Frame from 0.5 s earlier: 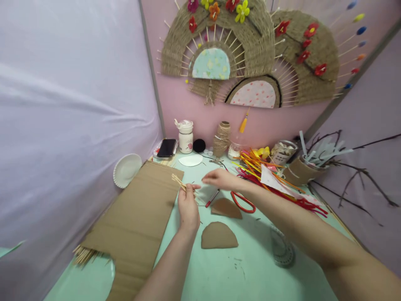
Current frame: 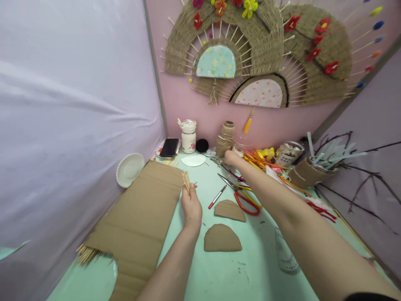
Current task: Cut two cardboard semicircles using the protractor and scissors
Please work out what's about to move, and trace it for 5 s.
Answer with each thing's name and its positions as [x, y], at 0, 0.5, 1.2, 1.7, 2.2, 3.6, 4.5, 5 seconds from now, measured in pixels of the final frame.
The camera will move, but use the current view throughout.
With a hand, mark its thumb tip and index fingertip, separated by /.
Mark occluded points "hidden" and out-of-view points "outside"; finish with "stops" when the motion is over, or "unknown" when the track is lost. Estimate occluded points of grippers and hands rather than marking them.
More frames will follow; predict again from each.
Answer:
bundle of thin wooden sticks: [187, 181] [186, 181] [193, 186] [198, 190] [200, 192] [201, 193] [203, 195] [202, 198]
left hand: [193, 183]/[195, 186] [194, 182]/[196, 185] [204, 186]/[204, 186] [207, 192]/[207, 189] [209, 194]/[209, 196] [212, 198]/[209, 199] [212, 201]/[208, 202] [211, 202]/[208, 206]
right hand: [219, 160]/[221, 156] [229, 159]/[232, 154] [207, 192]/[208, 191] [199, 197]/[194, 181] [197, 195]/[192, 191] [205, 188]/[206, 188] [203, 188]/[207, 191] [202, 191]/[203, 187]

